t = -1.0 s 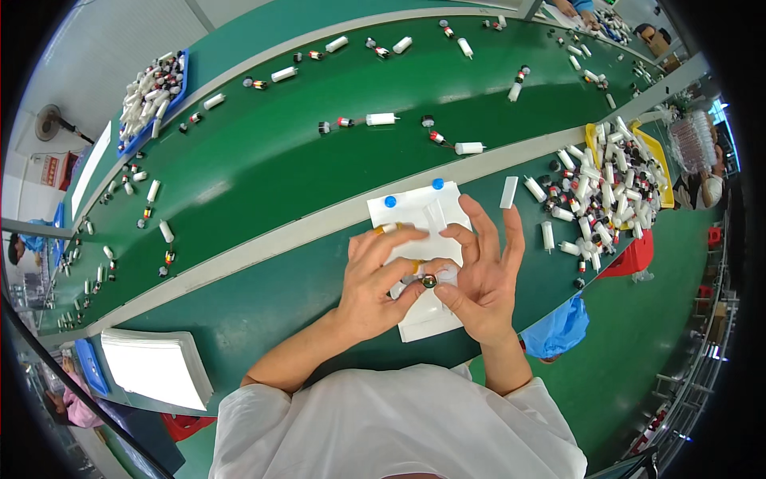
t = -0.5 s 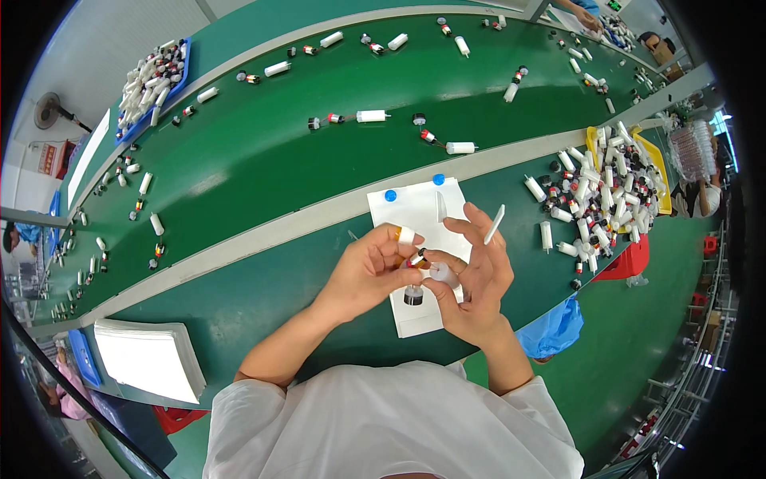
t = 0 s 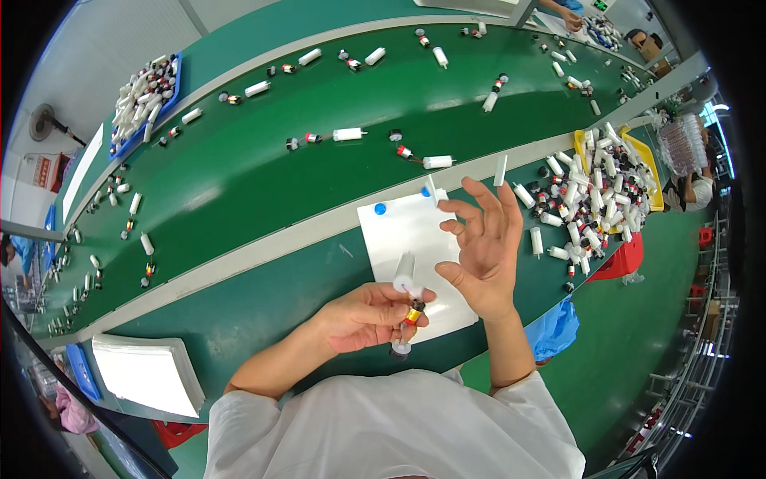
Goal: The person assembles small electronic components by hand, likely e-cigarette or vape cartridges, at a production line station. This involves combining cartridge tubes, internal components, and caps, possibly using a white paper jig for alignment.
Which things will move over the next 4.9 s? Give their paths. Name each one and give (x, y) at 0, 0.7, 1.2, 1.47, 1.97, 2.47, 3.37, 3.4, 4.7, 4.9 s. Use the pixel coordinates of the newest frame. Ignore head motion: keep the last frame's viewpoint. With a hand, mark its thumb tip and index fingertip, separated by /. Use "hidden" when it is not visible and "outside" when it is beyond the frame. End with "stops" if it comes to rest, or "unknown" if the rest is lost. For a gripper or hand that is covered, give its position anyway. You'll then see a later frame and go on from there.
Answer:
white tube assembly with wired battery and cap: (408, 297) (395, 251) (330, 285) (225, 211) (187, 248) stops
white tube assembly with wired battery and cap: (333, 137) (333, 137) (333, 137) (333, 137) (333, 137) (333, 137) (429, 255) (428, 255) (400, 239) (401, 239)
small white adhesive pad: (500, 169) (406, 270) hidden hidden hidden hidden hidden hidden hidden hidden
small white adhesive pad: (432, 189) (434, 308) (419, 272) (411, 253) (404, 263) (436, 250) (443, 203) (445, 203) (402, 250) (401, 249)
small white adhesive pad: hidden hidden hidden hidden hidden (478, 218) (476, 189) (481, 190) (445, 225) (444, 224)
left hand: (403, 303)/(426, 295) (404, 281)/(410, 251) (346, 269)/(341, 255) (225, 228)/(212, 204) (390, 271)/(388, 257) (346, 208)/(345, 186) (400, 266)/(405, 246) (398, 265)/(403, 245) (402, 258)/(406, 233) (400, 258)/(403, 238)
right hand: (433, 271)/(498, 184) (416, 271)/(417, 269) (405, 276)/(414, 246) (420, 266)/(430, 226) (401, 268)/(406, 243) (432, 257)/(469, 217) (434, 253)/(477, 190) (434, 253)/(479, 192) (411, 257)/(447, 224) (409, 255)/(445, 222)

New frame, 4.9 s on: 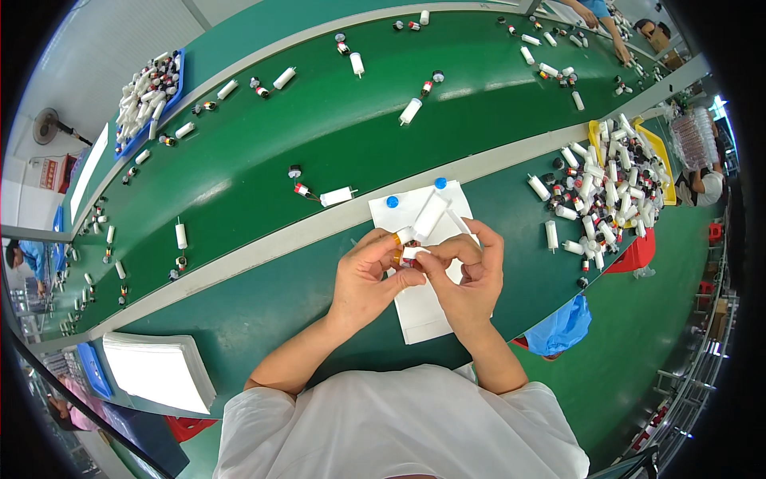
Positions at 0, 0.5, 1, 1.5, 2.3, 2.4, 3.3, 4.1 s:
white tube assembly with wired battery and cap: (420, 232) (361, 245) (186, 204) stops
white tube assembly with wired battery and cap: (322, 195) (322, 195) (324, 197) (406, 262) (396, 244) (392, 239) (326, 186) (192, 216)
small white adhesive pad: (460, 223) (455, 201) (450, 199) (440, 208) (435, 245) (420, 252) hidden hidden
left hand: (412, 262)/(415, 240) (350, 244)/(338, 232) (308, 204)/(311, 192) (393, 251)/(393, 237) (406, 271)/(414, 250) (407, 268)/(411, 248) (309, 198)/(296, 180) (410, 335)/(426, 289)
right hand: (422, 258)/(461, 221) (420, 272)/(451, 206) (425, 255)/(451, 202) (421, 274)/(447, 203) (435, 257)/(439, 246) (428, 264)/(431, 253) (444, 282)/(446, 272) (433, 330)/(429, 313)

